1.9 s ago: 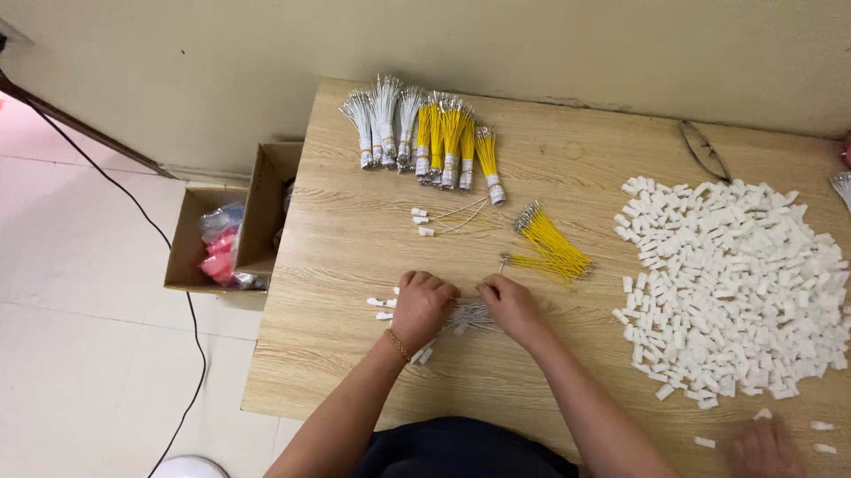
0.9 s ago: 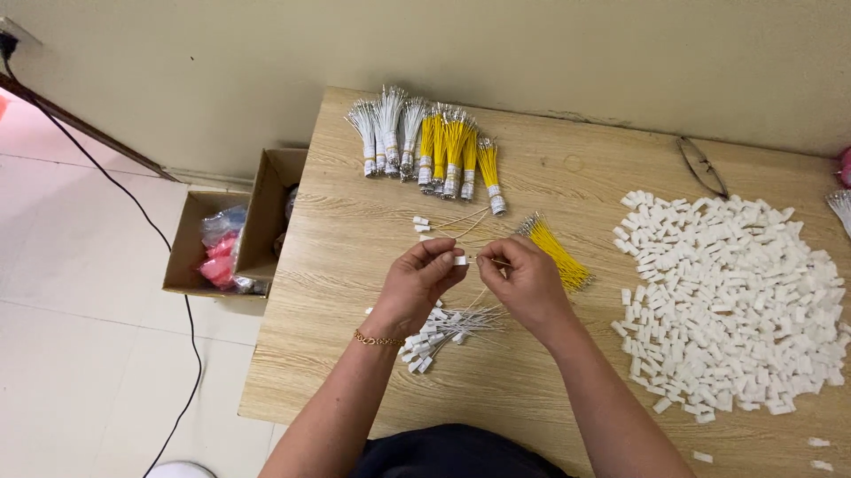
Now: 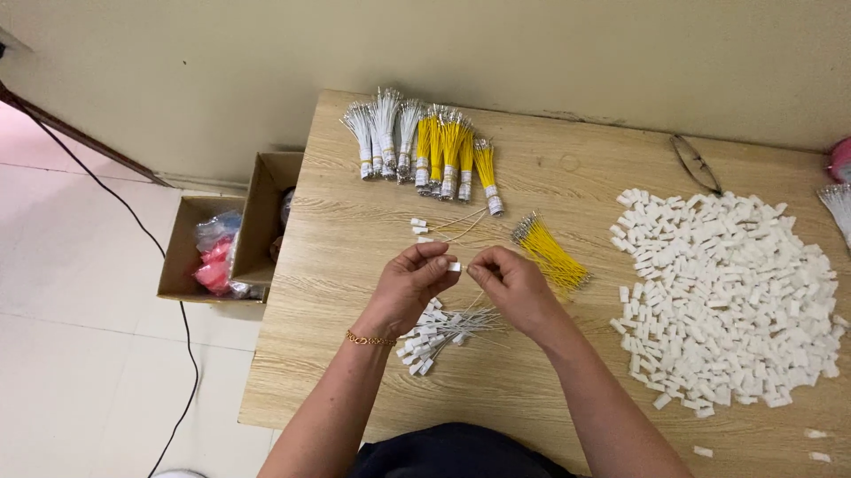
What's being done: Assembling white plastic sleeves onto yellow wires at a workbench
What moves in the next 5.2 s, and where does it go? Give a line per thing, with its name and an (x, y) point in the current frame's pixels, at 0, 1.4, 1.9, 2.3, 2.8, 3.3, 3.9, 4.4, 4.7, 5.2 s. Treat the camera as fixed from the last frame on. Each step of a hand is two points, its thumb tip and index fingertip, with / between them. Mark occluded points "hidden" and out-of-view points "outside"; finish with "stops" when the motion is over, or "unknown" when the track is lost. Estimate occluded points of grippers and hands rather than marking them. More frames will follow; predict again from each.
loose pile of yellow wires: (552, 252) (551, 263) (566, 257) (565, 257) (558, 258) (557, 246) (571, 275) stops
white sleeve with wire: (453, 267) (423, 241) (417, 246) stops
single yellow wire: (491, 270) (457, 233) (456, 234) (456, 234) (456, 234) (456, 234) hidden hidden hidden hidden
single yellow wire: hidden hidden hidden hidden hidden hidden (477, 249) (473, 259) (472, 254) (495, 263)
left hand: (445, 260)/(444, 248) (423, 261)/(426, 256) (452, 315)/(453, 304) (462, 324)/(456, 311) (427, 310)/(431, 299) (442, 304)/(436, 300) (443, 274)/(449, 263) (459, 260)/(459, 253) (459, 259)/(459, 253) (448, 255)/(449, 240)
right hand: (474, 270)/(472, 269) (536, 291)/(566, 267) (544, 282)/(557, 275) (553, 277)/(566, 277) (568, 261)/(573, 263) (548, 257)/(546, 249) (487, 258)/(484, 249) (475, 262)/(472, 256) stops

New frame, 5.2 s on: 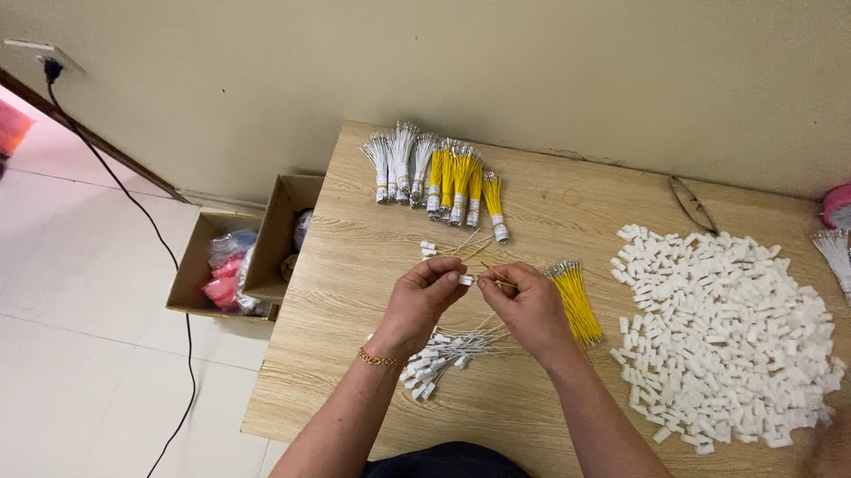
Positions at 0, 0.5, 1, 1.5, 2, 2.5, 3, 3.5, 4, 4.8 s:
white sleeve with wire: (465, 280) (462, 278) (463, 282) (463, 285) (457, 279) (465, 276) (454, 264) (455, 256) stops
single yellow wire: (503, 283) (499, 282) (498, 281) (492, 286) (484, 284) (487, 277) (477, 256) (475, 249) hidden hidden
single yellow wire: hidden hidden hidden hidden hidden hidden hidden (488, 262) (472, 279) (480, 297)
left hand: (458, 275)/(459, 261) (452, 272)/(452, 259) (456, 273)/(452, 261) (457, 277)/(454, 265) (453, 273)/(451, 262) (461, 275)/(459, 265) (431, 302)/(434, 286) (425, 316)/(430, 308) (441, 293)/(447, 279) (445, 293)/(444, 275)
right hand: (483, 283)/(484, 278) (481, 285)/(482, 280) (488, 285)/(485, 280) (480, 289)/(482, 288) (471, 287)/(468, 284) (474, 278)/(474, 278) (472, 269)/(470, 270) (482, 267)/(482, 263) (471, 286)/(469, 280) (477, 295)/(476, 294)

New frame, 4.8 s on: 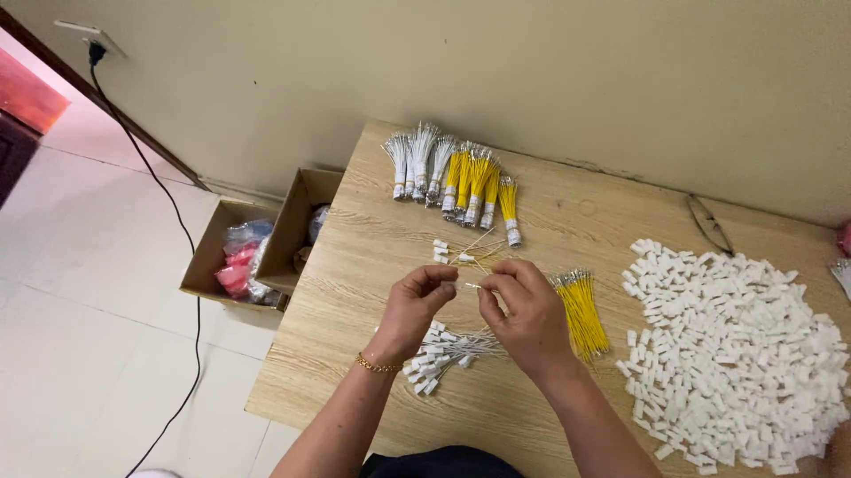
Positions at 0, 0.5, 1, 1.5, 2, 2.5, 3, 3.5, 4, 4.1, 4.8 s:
small bunch of yellow wires: hidden hidden hidden hidden hidden hidden hidden (595, 279) (520, 294) (518, 293) (510, 306)
white sleeve with wire: (451, 285) (470, 286) (468, 279) (470, 280) (448, 264) (443, 255) stops
single yellow wire: (489, 291) (502, 295) (498, 291) (493, 290) (476, 269) (481, 275) hidden hidden hidden hidden hidden
left hand: (454, 287)/(454, 271) (458, 285)/(459, 266) (459, 281)/(458, 264) (463, 285)/(461, 270) (444, 280)/(438, 264) (456, 309)/(464, 299) (464, 293)/(469, 276) (432, 304)/(441, 286) (448, 328)/(447, 321) (457, 334)/(456, 325) (475, 357)/(468, 360)
right hand: (486, 289)/(486, 287) (482, 291)/(484, 293) (483, 290)/(483, 287) (480, 287)/(479, 289) (550, 304)/(569, 302) (575, 294)/(582, 298) (588, 298)/(589, 299) (591, 282)/(590, 296) (510, 295)/(511, 290) (509, 296)/(508, 297) (494, 311)/(495, 314)

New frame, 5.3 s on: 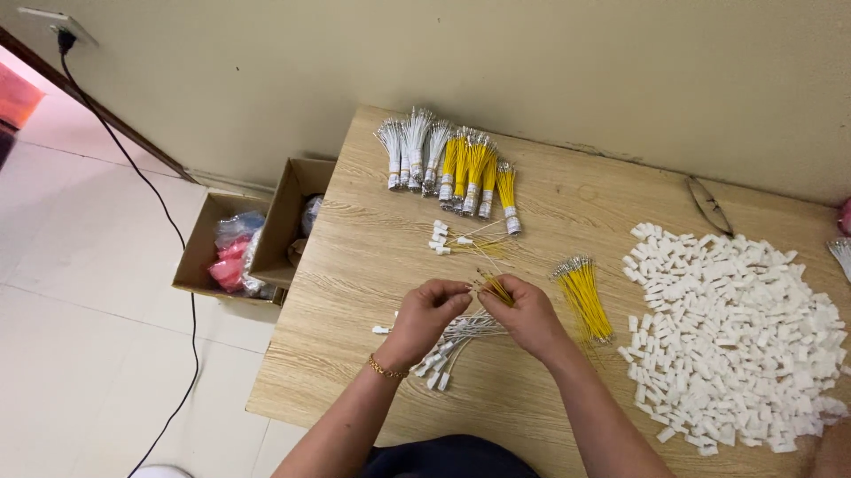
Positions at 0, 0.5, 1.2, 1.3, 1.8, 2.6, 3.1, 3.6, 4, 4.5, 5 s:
small bunch of yellow wires: (499, 289) (496, 284) (502, 283) (499, 284) (496, 281) (492, 273) (523, 247) (463, 319) (485, 297) (485, 290) (483, 248)
white sleeve with wire: hidden hidden (462, 283) (463, 281) (465, 281) (471, 282) (449, 259) (444, 259) (464, 277) (463, 279) (442, 246)
left hand: (468, 299)/(469, 288) (470, 287)/(475, 285) (456, 280)/(456, 266) (456, 278)/(456, 264) (456, 278)/(457, 262) (463, 278)/(460, 264) (447, 258)/(441, 248) (441, 324)/(442, 312) (445, 325)/(444, 319) (440, 333)/(440, 324) (448, 296)/(453, 286)
right hand: (480, 298)/(481, 292) (484, 291)/(483, 300) (481, 293)/(484, 290) (479, 294)/(485, 290) (481, 290)/(487, 287) (484, 284)/(486, 286) (524, 246)/(520, 251) (469, 325)/(472, 327) (484, 303)/(480, 303) (479, 302)/(489, 298) (475, 254)/(477, 248)

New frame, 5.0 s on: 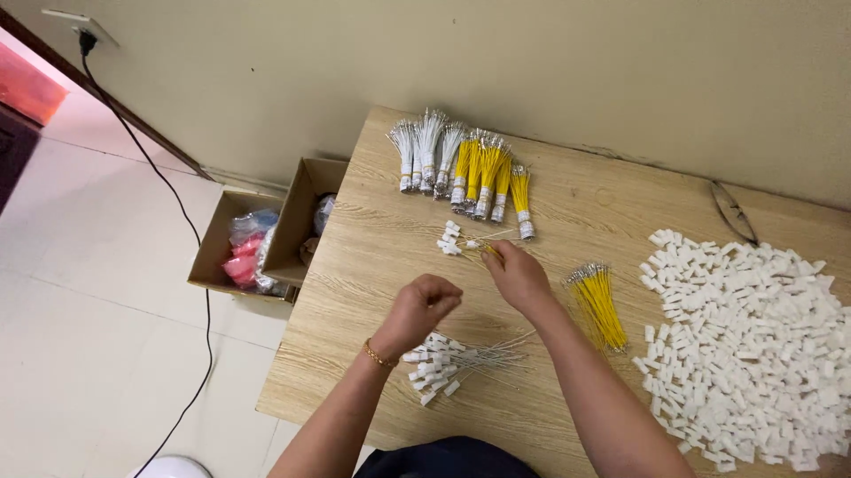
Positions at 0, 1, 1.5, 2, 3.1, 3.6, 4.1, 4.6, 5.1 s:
small bunch of yellow wires: (493, 252) (499, 287) (501, 286) (502, 289) (491, 271) (530, 269) (488, 292) (487, 297) (503, 298)
white sleeve with wire: hidden hidden (480, 294) (471, 287) (472, 281) (450, 262) stops
left hand: (457, 301)/(462, 291) (471, 289)/(474, 285) (476, 286)/(478, 283) (461, 280)/(462, 271) (464, 274)/(463, 272) (437, 321)/(441, 311) (428, 329)/(429, 326) (460, 305)/(466, 295) (468, 295)/(473, 285)
right hand: (485, 259)/(488, 252) (488, 297)/(488, 294) (486, 297)/(488, 293) (490, 295)/(493, 294) (481, 285)/(486, 285) (526, 270)/(519, 273) (486, 297)/(484, 297) (481, 303)/(480, 300) (487, 304)/(486, 298)

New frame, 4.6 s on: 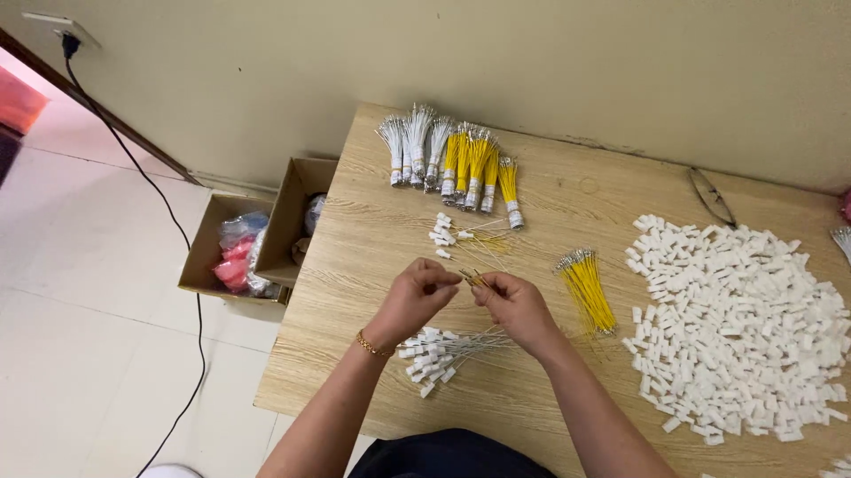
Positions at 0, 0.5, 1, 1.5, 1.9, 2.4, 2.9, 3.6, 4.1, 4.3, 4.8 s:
small bunch of yellow wires: (480, 283) (495, 283) (491, 279) (490, 277) (491, 278) (485, 273) (515, 253) (481, 304) (484, 283) (486, 285) (491, 283)
white sleeve with wire: hidden hidden (460, 273) (465, 278) (466, 282) (468, 276) (441, 265) (439, 257) stops
left hand: (454, 292)/(459, 282) (461, 282)/(466, 272) (454, 271)/(460, 258) (457, 274)/(457, 257) (458, 277)/(455, 264) (460, 272)/(457, 262) (450, 277)/(447, 252) (451, 343)/(452, 336) (474, 287)/(474, 274) stops
right hand: (474, 289)/(473, 287) (480, 289)/(479, 284) (484, 282)/(487, 278) (481, 281)/(482, 278) (479, 283)/(480, 280) (476, 279)/(480, 278) (507, 259)/(503, 261) (483, 309)/(478, 302) (488, 288)/(483, 284) (485, 291)/(481, 290) (482, 292)/(481, 287)

